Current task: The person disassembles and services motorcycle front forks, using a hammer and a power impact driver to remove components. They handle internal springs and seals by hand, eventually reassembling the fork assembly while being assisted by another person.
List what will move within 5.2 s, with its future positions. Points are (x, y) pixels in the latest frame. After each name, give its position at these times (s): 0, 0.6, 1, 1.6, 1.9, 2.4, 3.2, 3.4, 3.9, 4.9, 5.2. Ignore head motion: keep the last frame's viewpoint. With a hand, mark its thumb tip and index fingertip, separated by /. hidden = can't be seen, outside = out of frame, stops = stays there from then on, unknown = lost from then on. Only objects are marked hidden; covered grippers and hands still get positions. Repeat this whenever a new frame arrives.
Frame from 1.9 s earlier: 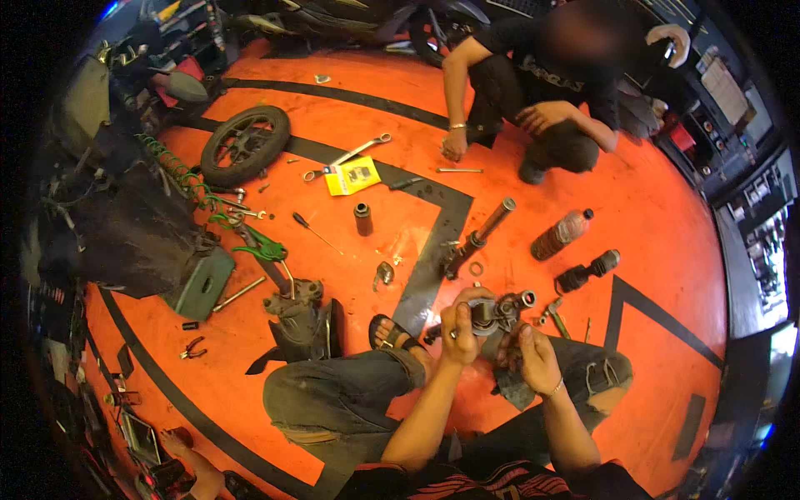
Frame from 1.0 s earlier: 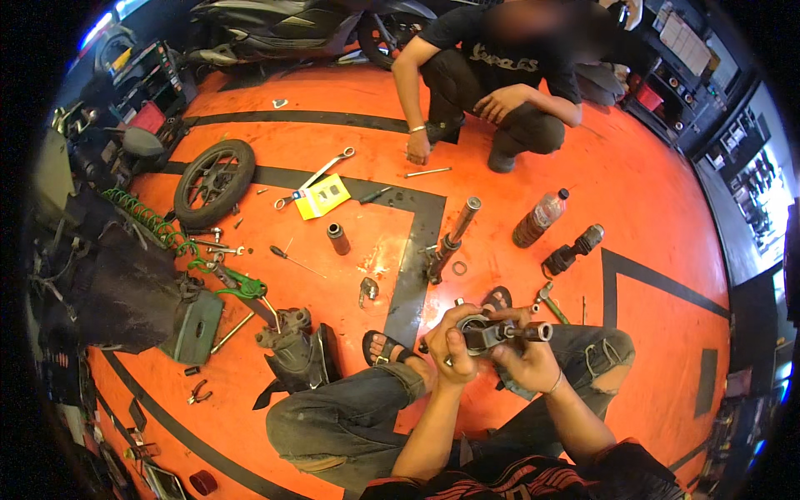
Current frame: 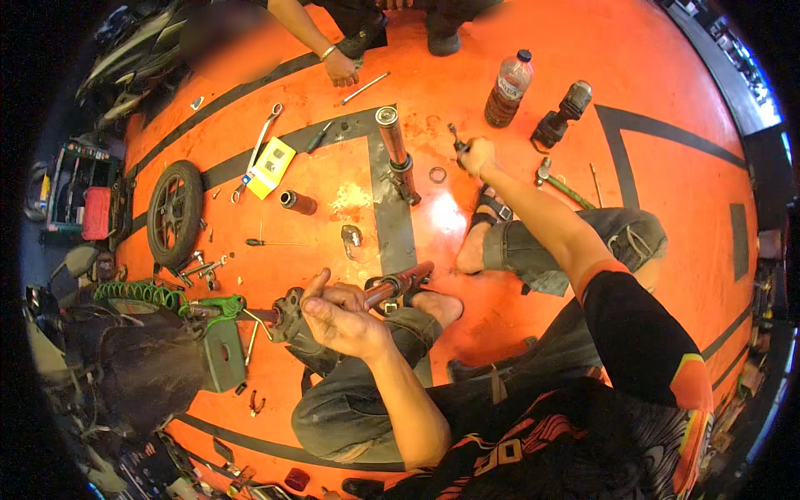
fork leg with chrome tube and black slider: (379, 291) (385, 301) (410, 335) (483, 314) (514, 336) (513, 343) (511, 343) (516, 334) (509, 330) (505, 329) (519, 337)
left hand: (305, 304)/(324, 272) (297, 333)/(309, 317) (173, 384)/(202, 366) (485, 273)/(495, 286) (497, 310)/(507, 320) (518, 321)/(526, 328) (534, 345)/(533, 351) (533, 338)/(535, 345) (520, 329)/(522, 335) (515, 313)/(518, 321) (530, 321)/(532, 332)
right hand: (459, 151)/(466, 149) (410, 305)/(396, 276) (448, 349)/(440, 311) (488, 351)/(490, 360) (528, 366)/(527, 378) (517, 382)/(528, 350) (521, 375)/(509, 357) (524, 374)/(514, 354) (520, 369)/(507, 350) (526, 364)/(516, 344) (535, 380)/(526, 363)

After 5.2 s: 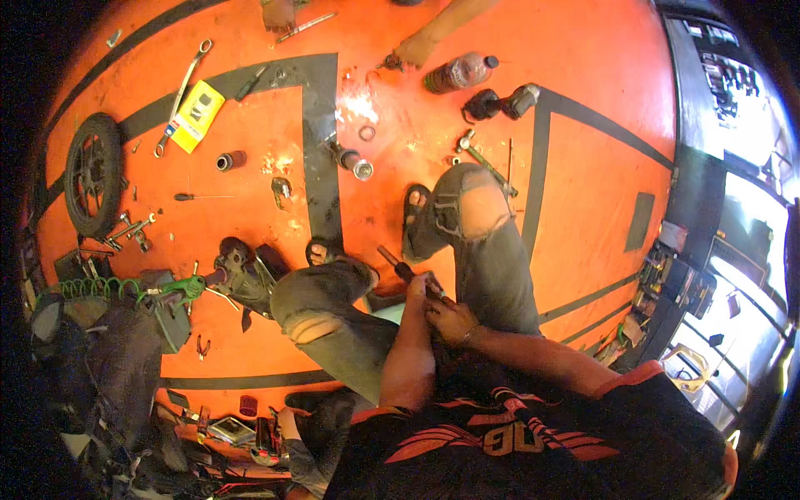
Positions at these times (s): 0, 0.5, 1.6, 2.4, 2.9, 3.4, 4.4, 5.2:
fork leg with chrome tube and black slider: (422, 286) (417, 284) (414, 288) (318, 302) (383, 316) (395, 268) stops
fork leg with chrome tube and black slider: (349, 159) (349, 159) (349, 159) (361, 169) (468, 294) (448, 274) (441, 275) (435, 272)
left hand: (430, 269)/(431, 279) (420, 267)/(425, 277) (396, 258)/(400, 260) (309, 319)/(329, 288) (373, 340)/(389, 297) (386, 282)/(398, 267) (396, 280)/(395, 258) (392, 276)/(396, 261)
right hand: (435, 324)/(429, 311) (424, 318)/(419, 309) (387, 263)/(388, 232) (355, 182)/(361, 158) (452, 297)/(433, 285) (440, 275)/(423, 269) (434, 277)/(423, 261) (425, 273)/(420, 259)

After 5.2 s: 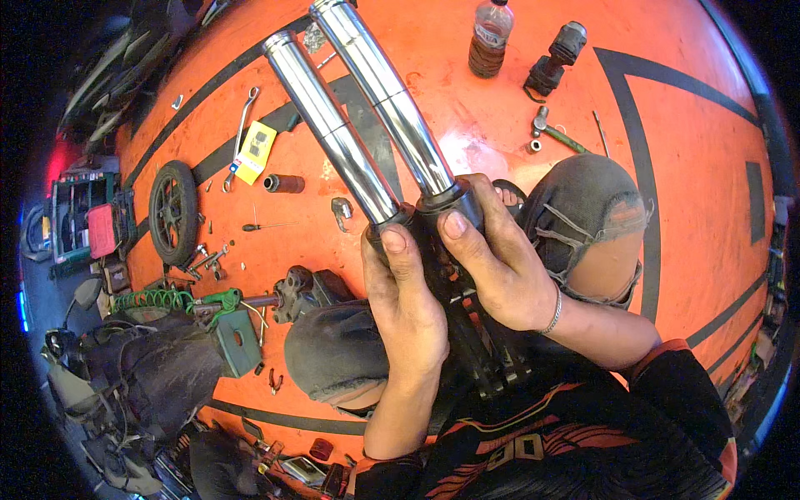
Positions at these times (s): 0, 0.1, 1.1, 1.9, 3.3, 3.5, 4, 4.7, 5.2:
fork leg with chrome tube and black slider: (390, 222) (390, 223) (387, 222) (385, 221) (388, 228) (392, 232) (388, 232) (390, 206) (337, 229)
fork leg with chrome tube and black slider: (441, 200) (441, 201) (431, 212) hidden (403, 190) (404, 189) (404, 193) (447, 175) (439, 186)
left hand: (382, 230)/(411, 221) (381, 230)/(411, 220) (377, 229)/(411, 222) (378, 229)/(410, 224) (402, 245)/(409, 230) (399, 244)/(412, 228) (397, 242)/(409, 229) (407, 227)/(413, 213) (369, 199)/(349, 192)

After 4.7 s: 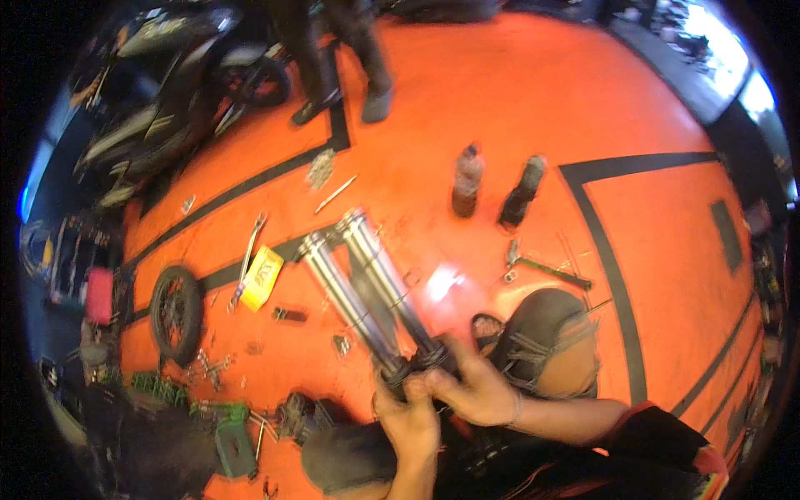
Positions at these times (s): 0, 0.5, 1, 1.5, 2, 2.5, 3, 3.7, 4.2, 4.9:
fork leg with chrome tube and black slider: (388, 360) (342, 373) (370, 324) (365, 335) (353, 341) (351, 352) (350, 335) (357, 345) (362, 352) (363, 348)
fork leg with chrome tube and black slider: (428, 350) (407, 338) (414, 307) (417, 307) (418, 309) (389, 324) (389, 324) (386, 337) (383, 347) (383, 344)
left hand: (402, 376)/(405, 363) (367, 350)/(350, 344) (395, 317)/(376, 311) (381, 315)/(369, 317) (337, 302)/(342, 318) (340, 303)/(343, 319) (348, 292)/(345, 302) (367, 289)/(347, 285) (628, 399)/(627, 384) outside
right hand: (421, 379)/(421, 355) (392, 351)/(406, 333) (396, 315)/(408, 304) (402, 301)/(406, 295) (382, 281)/(395, 297) (356, 297)/(371, 306) (363, 309)/(365, 297) (358, 327)/(351, 279) (358, 317)/(348, 302) (349, 317)/(344, 299)

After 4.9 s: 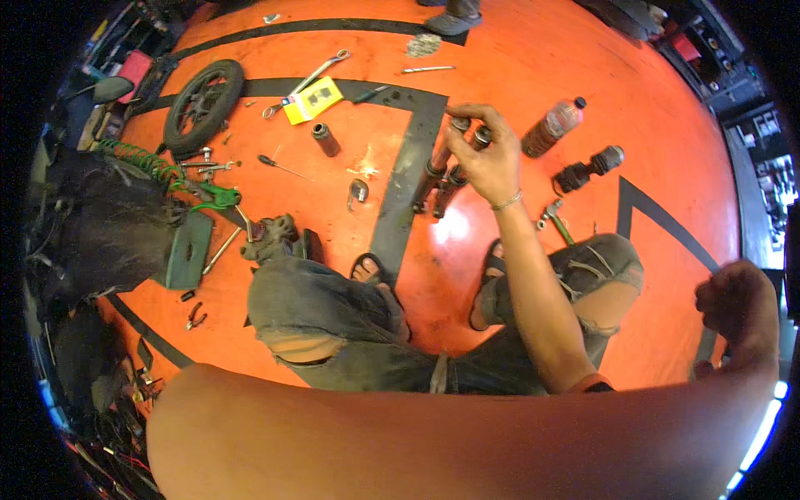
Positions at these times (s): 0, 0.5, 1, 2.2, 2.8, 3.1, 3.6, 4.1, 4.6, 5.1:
fork leg with chrome tube and black slider: (436, 169) (430, 170) (434, 172) (423, 170) (424, 164) (435, 155) (437, 149) (432, 155) stops
green air blow gun with coiled hose: (219, 197) (219, 197) (219, 197) (219, 197) (241, 149) (229, 135) hidden hidden hidden hidden
left hand: (513, 439)/(516, 428) (494, 434)/(494, 419) (550, 387)/(547, 365) (234, 218)/(252, 222) (274, 161)/(294, 171) (249, 137)/(264, 142) (309, 47)/(300, 40) (322, 275)/(323, 275) (229, 187)/(228, 194) (233, 190)/(236, 193)
right hand: (446, 133)/(453, 116) (449, 128)/(454, 112) (448, 129)/(453, 114) (463, 127)/(466, 114) (459, 128)/(463, 114) (465, 131)/(465, 117) (468, 130)/(471, 117) (472, 126)/(476, 115) (467, 127)/(470, 109) (473, 131)/(477, 113)

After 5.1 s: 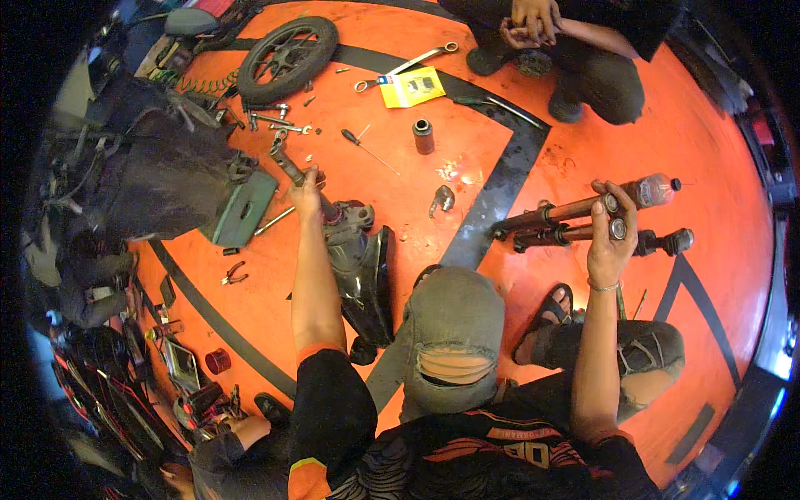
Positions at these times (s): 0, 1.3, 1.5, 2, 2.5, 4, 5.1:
fork leg with chrome tube and black slider: (546, 215) (571, 217) (592, 220) (593, 226) (596, 229) (593, 172) (593, 172)
fork leg with chrome tube and black slider: (560, 234) (563, 231) (572, 231) (573, 233) (578, 236) (562, 223) (565, 233)
steering stem with black fender: (346, 221) (349, 231) (361, 230) (362, 231) (359, 231) (351, 230) (360, 239)
left hand: (311, 167)/(313, 170) (298, 175)/(302, 184) (305, 172)/(308, 184) (304, 168)/(306, 182) stops
right hand: (596, 203)/(603, 184) (571, 201)/(588, 175) (575, 205)/(594, 178) (574, 214)/(600, 182) (588, 213)/(604, 190) (557, 190)/(562, 177) (553, 202)/(550, 217)

